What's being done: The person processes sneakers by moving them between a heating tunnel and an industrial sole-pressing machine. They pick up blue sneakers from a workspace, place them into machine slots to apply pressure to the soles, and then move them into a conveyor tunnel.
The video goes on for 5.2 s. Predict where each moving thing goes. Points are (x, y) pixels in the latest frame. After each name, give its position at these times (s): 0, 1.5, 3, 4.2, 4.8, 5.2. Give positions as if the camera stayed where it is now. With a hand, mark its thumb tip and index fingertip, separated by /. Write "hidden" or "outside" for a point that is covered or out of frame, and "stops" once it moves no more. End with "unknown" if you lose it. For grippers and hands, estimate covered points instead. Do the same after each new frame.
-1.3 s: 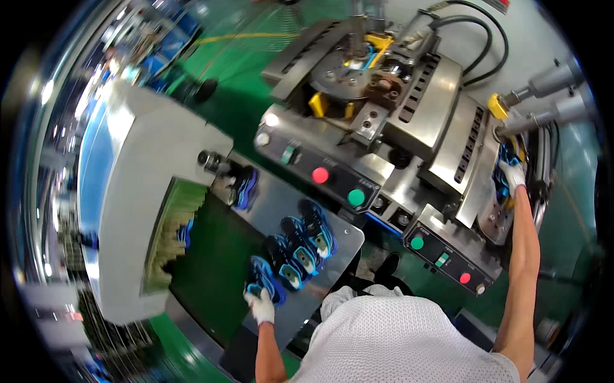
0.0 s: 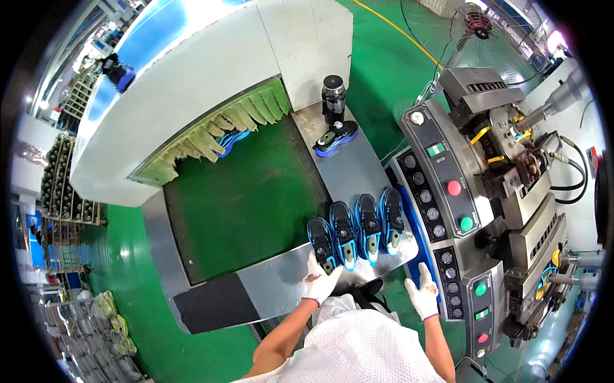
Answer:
blue and black sneaker: (516, 132) (516, 132) (486, 127) (283, 271) (291, 261) (291, 268)
blue and black sneaker: (230, 142) (297, 228) (513, 184) (474, 145) (500, 133) (500, 133)
left hand: (340, 268)/(316, 250) (289, 232)/(278, 213) (475, 130)/(465, 104) (291, 280)/(271, 282) (309, 275)/(288, 271) (303, 282)/(287, 278)
right hand: (407, 283)/(423, 263) (355, 237)/(362, 228) (514, 202)/(510, 194) (477, 135)/(481, 138) (436, 222)/(449, 195) (344, 270)/(346, 237)

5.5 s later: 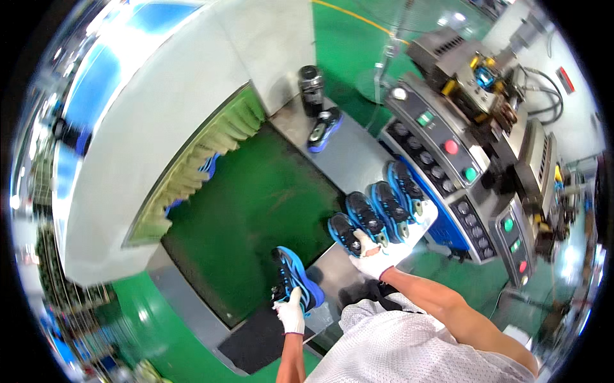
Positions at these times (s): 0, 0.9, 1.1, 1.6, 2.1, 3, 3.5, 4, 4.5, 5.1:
blue and black sneaker: (559, 190) (559, 190) (559, 190) (559, 190) (559, 190) (559, 190) (559, 190) (559, 190) (559, 190) (534, 188)
blue and black sneaker: (348, 237) outside outside outside stops
blue and black sneaker: (296, 280) (479, 365) outside outside stops
blue and black sneaker: (173, 206) (173, 206) (173, 206) (173, 206) (173, 206) (175, 206) (199, 229) (431, 221) (543, 289) (536, 285)
left hand: (297, 289)/(279, 299) (470, 367)/(472, 337) outside/(498, 377) outside/(494, 380) (313, 225)/(306, 224) (162, 207)/(163, 213) (205, 242)/(199, 239) (431, 248)/(435, 233) (543, 216)/(546, 196) (534, 185)/(528, 176)
right hand: (351, 258)/(356, 234) outside outside outside (447, 306)/(452, 296) (460, 288)/(460, 283) (447, 270)/(451, 262) (413, 258)/(424, 227) (519, 299)/(516, 289) (505, 308)/(504, 304)

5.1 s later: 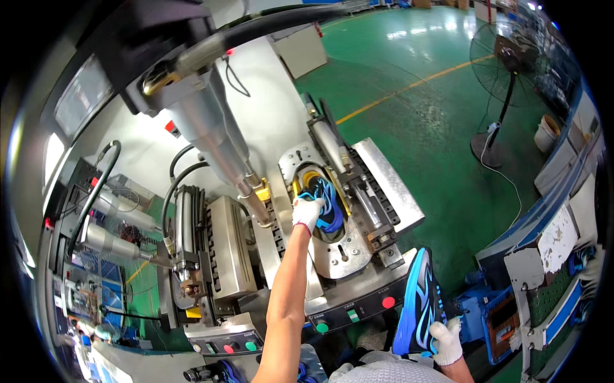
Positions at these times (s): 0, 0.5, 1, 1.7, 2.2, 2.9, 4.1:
blue and black sneaker: (325, 203) (294, 351) outside outside stops
blue and black sneaker: (420, 304) (313, 211) (327, 204) (289, 246) stops
left hand: (321, 202)/(311, 205) (291, 370)/(275, 350) outside outside outside outside outside
right hand: (427, 342)/(433, 325) (327, 196)/(333, 185) (324, 194)/(334, 185) (319, 372)/(317, 349) (347, 377)/(346, 359) (290, 365)/(281, 345) (279, 380)/(272, 361)

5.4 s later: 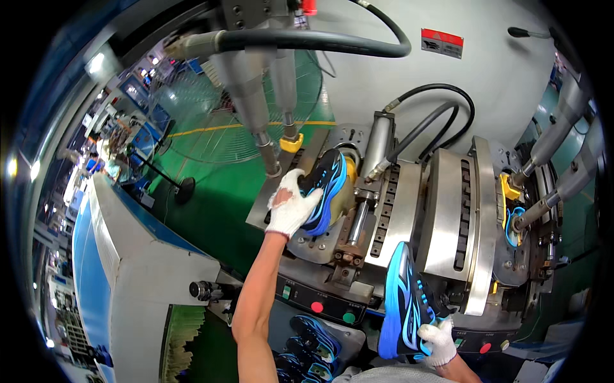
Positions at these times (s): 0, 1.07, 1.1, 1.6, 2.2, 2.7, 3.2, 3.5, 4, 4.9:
blue and black sneaker: outside outside outside outside (310, 371) outside outside outside hidden hidden
blue and black sneaker: (323, 191) outside outside outside outside outside outside outside hidden hidden
blue and black sneaker: (407, 303) (341, 191) (344, 186) (245, 286) stops
left hand: (315, 195)/(297, 178) outside outside outside outside outside unknown
right hand: (417, 330)/(415, 305) (345, 167)/(348, 166) (343, 165)/(345, 164) (354, 304)/(347, 274) outside/(306, 372) outside unknown

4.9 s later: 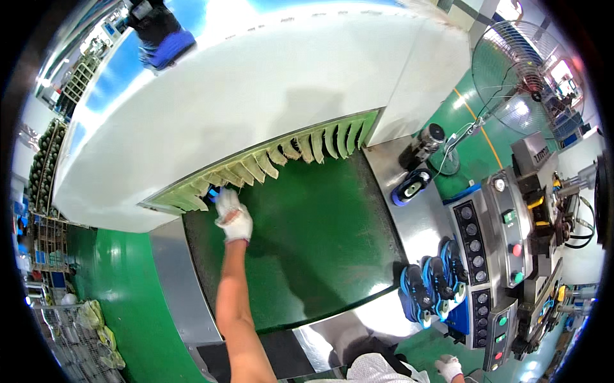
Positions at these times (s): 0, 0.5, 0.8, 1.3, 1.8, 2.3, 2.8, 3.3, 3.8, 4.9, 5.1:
blue and black sneaker: (560, 305) (560, 305) (560, 305) (560, 305) (560, 305) (541, 298) (529, 316) (387, 317) (398, 297) (394, 303) (394, 303)
blue and black sneaker: (215, 194) (206, 206) (253, 240) (455, 305) (512, 361) (500, 370) (548, 303) (538, 298) (548, 303) stops
left hand: (239, 208)/(229, 193) (196, 202)/(193, 200) (246, 245)/(236, 235) (442, 328)/(443, 317) (544, 314)/(551, 298) (537, 295)/(537, 286) (518, 320)/(523, 301) (379, 325)/(354, 316) (397, 312)/(379, 296) (207, 177)/(202, 173) (230, 201)/(224, 192)
right hand: (437, 362)/(442, 355) (445, 363)/(447, 362) (443, 350)/(449, 345) (431, 330)/(448, 309) (498, 371)/(495, 367) outside (546, 302)/(543, 303) (535, 289)/(535, 292) (482, 320)/(502, 302) (477, 357)/(480, 353) (468, 342)/(470, 336)

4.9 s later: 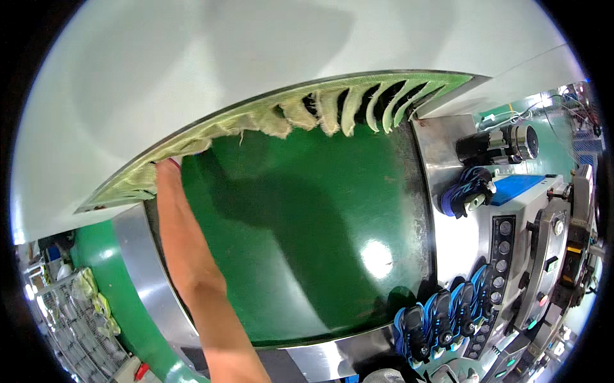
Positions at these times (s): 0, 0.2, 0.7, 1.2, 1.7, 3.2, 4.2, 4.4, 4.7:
blue and black sneaker: (583, 248) (583, 248) (583, 248) (583, 248) (577, 247) (378, 332) (377, 332) (359, 341) (339, 340)
blue and black sneaker: hidden (213, 181) (355, 320) (549, 351) (548, 359) (548, 223) (583, 258) stops
left hand: (183, 137)/(179, 132) (210, 175)/(204, 162) (349, 311)/(344, 292) (522, 357)/(536, 347) (570, 247)/(579, 224) (379, 341)/(354, 339) (387, 346)/(362, 333) (362, 355)/(340, 344) (328, 350)/(310, 333)
right hand: (464, 378)/(468, 373) (462, 364)/(465, 357) (470, 353)/(483, 339) (498, 362)/(508, 335) (525, 370)/(530, 348) (550, 213)/(549, 214) (475, 331)/(501, 311) (399, 349)/(421, 326) (404, 347)/(421, 321)

